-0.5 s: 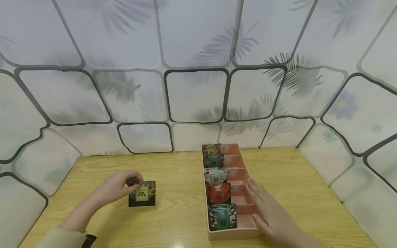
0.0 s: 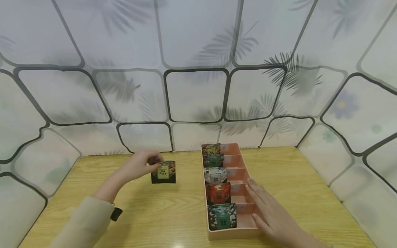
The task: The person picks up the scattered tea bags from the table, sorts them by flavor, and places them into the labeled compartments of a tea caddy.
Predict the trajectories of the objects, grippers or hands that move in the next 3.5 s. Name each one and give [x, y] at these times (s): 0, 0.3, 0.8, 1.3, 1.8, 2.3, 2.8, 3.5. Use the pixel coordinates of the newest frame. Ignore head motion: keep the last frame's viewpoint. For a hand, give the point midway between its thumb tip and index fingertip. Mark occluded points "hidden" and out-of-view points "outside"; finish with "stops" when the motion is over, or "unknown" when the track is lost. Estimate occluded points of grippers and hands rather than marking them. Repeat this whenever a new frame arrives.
dark tea bag packet with yellow-green label: [163, 172] [174, 159] [188, 146] [201, 142] [210, 141] [212, 146] [212, 149] [212, 151]
left hand: [163, 165] [173, 153] [187, 140] [199, 136] [208, 134] [211, 140] [210, 146] [209, 148]

